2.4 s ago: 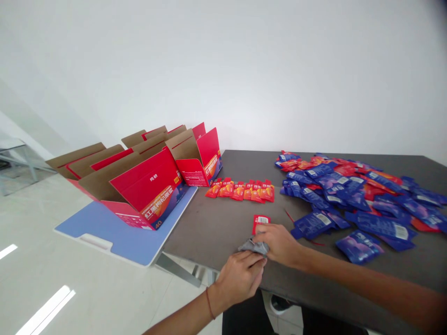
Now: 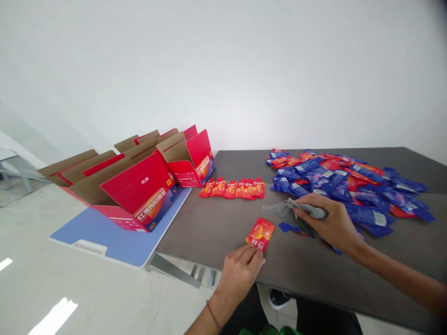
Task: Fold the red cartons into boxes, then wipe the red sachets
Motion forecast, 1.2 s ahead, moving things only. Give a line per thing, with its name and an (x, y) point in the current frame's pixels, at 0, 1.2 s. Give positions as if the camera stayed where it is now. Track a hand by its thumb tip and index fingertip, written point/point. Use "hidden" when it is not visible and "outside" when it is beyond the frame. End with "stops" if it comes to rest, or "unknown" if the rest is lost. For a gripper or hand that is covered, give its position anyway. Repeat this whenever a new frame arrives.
grey cloth: (297, 214) (250, 235)
left hand: (262, 261)/(263, 257) (253, 266)/(258, 261)
right hand: (295, 208)/(293, 207) (260, 235)/(256, 235)

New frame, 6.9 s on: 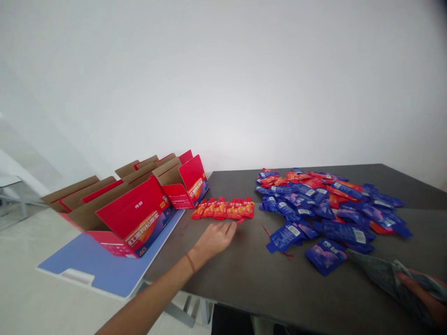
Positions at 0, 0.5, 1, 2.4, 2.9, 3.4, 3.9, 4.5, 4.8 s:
grey cloth: hidden hidden (316, 245) (242, 233) (266, 217) (283, 221) (268, 223) (234, 255) (233, 273)
red sachet: (236, 221) (242, 251) (240, 254) (241, 256) (242, 254) (246, 248) (246, 263) (241, 269) (243, 254)
left hand: (229, 233)/(236, 228) (241, 282)/(242, 274) (236, 290)/(242, 285) (236, 290)/(242, 287) (239, 273)/(233, 261) (232, 270)/(238, 259) (235, 289)/(238, 280) (237, 298)/(243, 291) (238, 297)/(243, 293)

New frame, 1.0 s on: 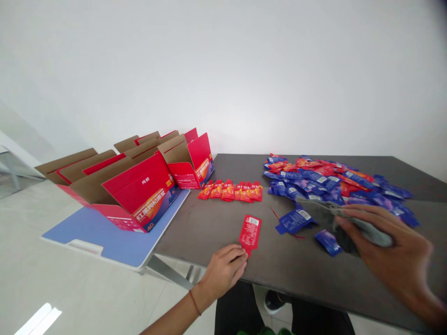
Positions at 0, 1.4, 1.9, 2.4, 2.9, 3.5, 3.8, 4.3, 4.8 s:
grey cloth: (342, 226) (249, 214) (279, 200) (299, 203) (283, 205) (246, 233) (241, 250) (255, 213) (244, 247)
red sachet: (250, 233) (250, 234) (251, 233) (255, 228) (253, 241) (250, 246) (253, 233) stops
left hand: (246, 264)/(252, 260) (245, 264)/(251, 261) (248, 249)/(242, 239) (241, 247)/(247, 237) (243, 263)/(246, 255) (247, 270)/(252, 265) (248, 270)/(253, 267) (248, 270)/(256, 262) (247, 270)/(256, 262)
right hand: (331, 219)/(325, 213) (255, 216)/(252, 217) (280, 196)/(278, 193) (300, 199)/(299, 196) (282, 201)/(280, 198) (251, 235)/(242, 232) (246, 254)/(242, 253) (261, 217)/(257, 217) (251, 247)/(245, 245)

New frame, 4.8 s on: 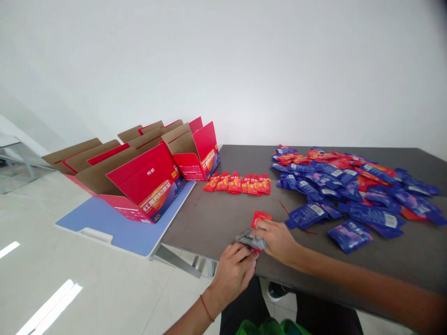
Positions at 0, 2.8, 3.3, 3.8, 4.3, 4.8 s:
grey cloth: (251, 240) hidden hidden hidden (434, 264) (435, 265)
left hand: (255, 263)/(264, 255) (252, 171)/(256, 171) (241, 190)/(245, 190) (311, 195)/(313, 194) (354, 203)/(352, 206) (356, 205)/(360, 209)

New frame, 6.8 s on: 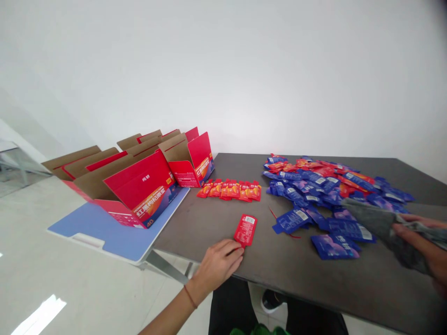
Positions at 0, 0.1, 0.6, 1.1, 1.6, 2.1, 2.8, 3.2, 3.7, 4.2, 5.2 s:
grey cloth: hidden (352, 226) (233, 245) (250, 210) (244, 214) (262, 199) (270, 203) (243, 224) (240, 234) (238, 242) (322, 259)
red sachet: (245, 231) (245, 231) (247, 227) (245, 233) (244, 233) (245, 232) (247, 236) (245, 241) (245, 244) (243, 249) (252, 231)
left hand: (240, 258)/(246, 252) (241, 261)/(246, 255) (240, 263)/(245, 261) (240, 264)/(247, 258) (239, 263)/(246, 258) (246, 245)/(237, 233) (244, 261)/(241, 255) (240, 268)/(245, 263) (239, 267)/(246, 263) (239, 266)/(245, 264) (253, 238)/(254, 238)

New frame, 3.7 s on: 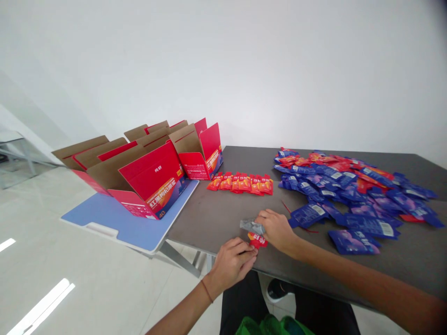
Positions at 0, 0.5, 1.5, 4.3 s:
grey cloth: (252, 227) (252, 234) (343, 253) (403, 278)
red sachet: (259, 236) (257, 242) (266, 224) hidden
left hand: (254, 259)/(260, 255) (254, 258)/(259, 256) (268, 231)/(268, 230) (303, 197)/(308, 197)
right hand: (262, 226)/(258, 227) (257, 231)/(253, 231) (339, 245)/(338, 240) (421, 273)/(411, 266)

